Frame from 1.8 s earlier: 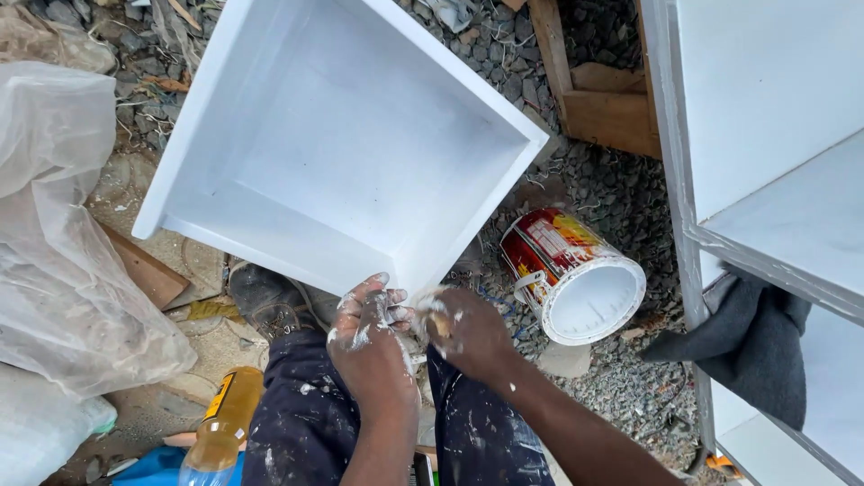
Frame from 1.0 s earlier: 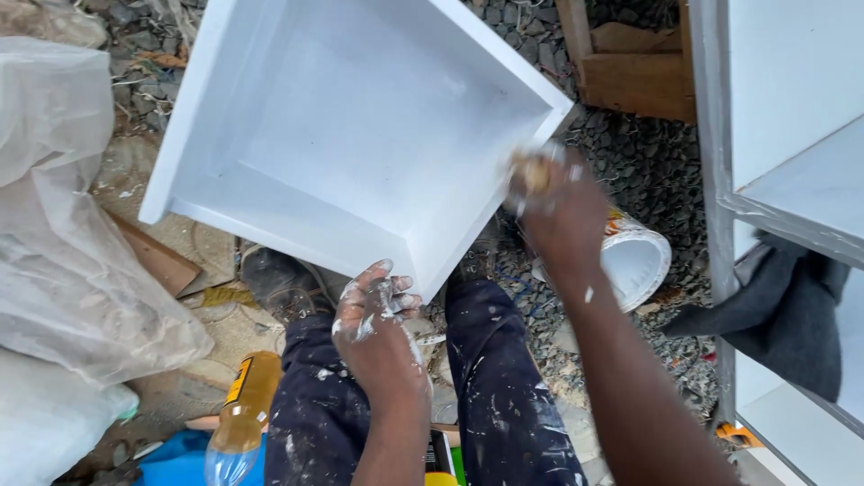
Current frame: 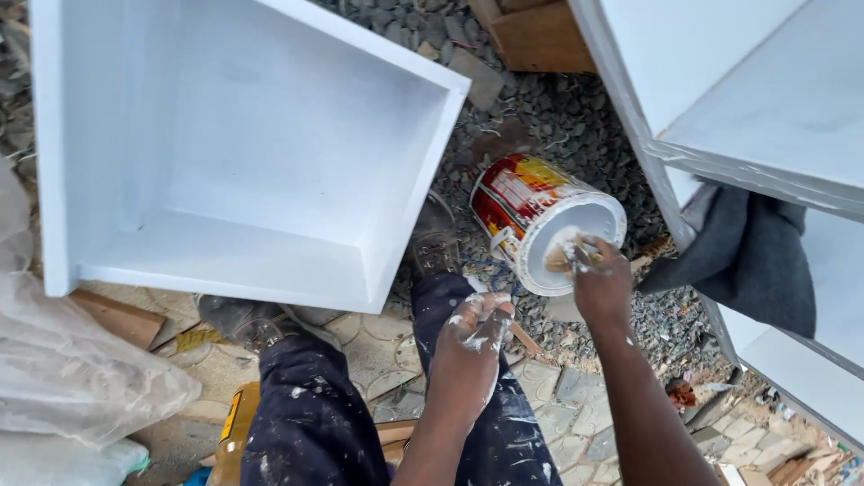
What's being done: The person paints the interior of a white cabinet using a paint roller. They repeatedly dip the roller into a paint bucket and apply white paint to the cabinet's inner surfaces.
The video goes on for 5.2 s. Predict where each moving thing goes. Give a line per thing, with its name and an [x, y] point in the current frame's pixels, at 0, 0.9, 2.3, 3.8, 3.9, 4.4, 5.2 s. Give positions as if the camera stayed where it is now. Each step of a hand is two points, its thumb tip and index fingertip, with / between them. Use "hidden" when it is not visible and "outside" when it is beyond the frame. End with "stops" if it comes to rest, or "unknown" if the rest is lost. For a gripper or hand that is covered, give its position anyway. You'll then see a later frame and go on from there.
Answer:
paint-soaked sponge: [562, 252] [557, 232] [556, 255] [547, 264] [549, 275] [371, 120] [423, 90]
left hand: [500, 307]/[506, 298] [528, 302]/[520, 296] [475, 298]/[486, 290] [450, 292]/[449, 283] [428, 292]/[441, 280] [338, 287]/[362, 272] [309, 283]/[339, 264]
right hand: [585, 263]/[583, 243] [567, 228]/[557, 215] [587, 261]/[576, 247] [560, 245]/[548, 244] [556, 247]/[546, 246] [378, 139]/[381, 146] [392, 125]/[394, 120]

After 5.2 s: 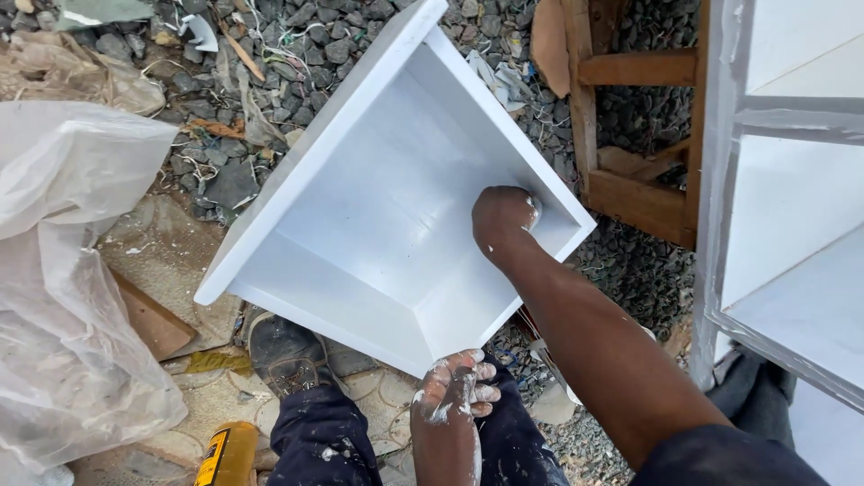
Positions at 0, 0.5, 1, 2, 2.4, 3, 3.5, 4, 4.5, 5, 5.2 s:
paint-soaked sponge: [532, 211] [571, 238] [506, 231] [448, 306] [425, 335] [428, 362] [447, 346] [595, 264] [544, 350] [595, 362] [593, 344]
left hand: [462, 365]/[477, 350] [451, 367]/[472, 355] [451, 372]/[465, 356] [389, 369]/[383, 344] [381, 374]/[369, 344] [387, 389]/[363, 369] [399, 371]/[394, 354] [430, 353]/[439, 340] [476, 366]/[484, 355] [596, 404]/[574, 390] [594, 405]/[563, 390]
right hand: [496, 228]/[495, 223] [539, 277]/[540, 259] [527, 246]/[527, 237] [431, 286]/[430, 284] [443, 313]/[439, 312] [448, 322]/[449, 321] [450, 371]/[455, 367] [570, 277]/[565, 258] [564, 373]/[553, 353] [598, 383]/[605, 389] [591, 346]/[586, 338]

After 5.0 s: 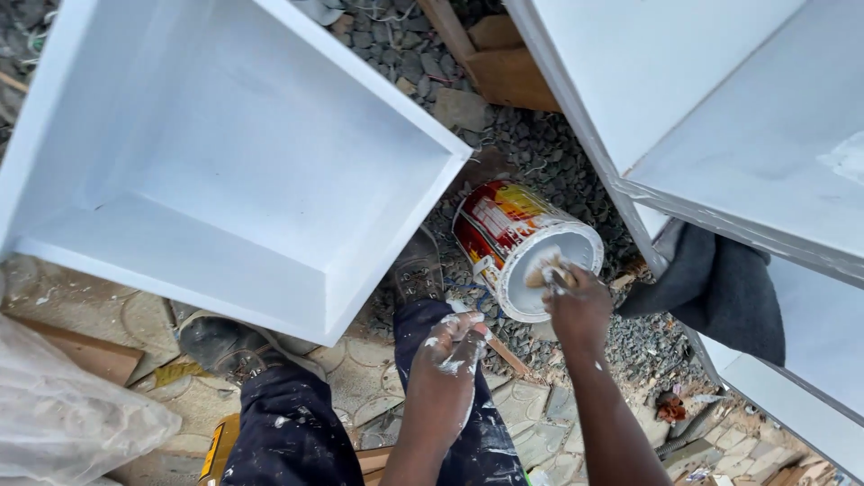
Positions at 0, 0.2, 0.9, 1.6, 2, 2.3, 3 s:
paint-soaked sponge: [545, 271] [541, 252] [528, 269] [467, 296] [351, 195] [372, 234] [414, 136]
left hand: [481, 327]/[476, 315] [485, 327]/[470, 317] [452, 308]/[448, 301] [362, 317]/[376, 314] [290, 337]/[311, 318] [229, 344]/[257, 324] [180, 353]/[198, 329]
right hand: [551, 294]/[563, 297] [538, 256]/[533, 248] [562, 285]/[542, 270] [504, 273]/[476, 273] [338, 180]/[361, 181] [356, 265]/[364, 268] [404, 186]/[400, 171]

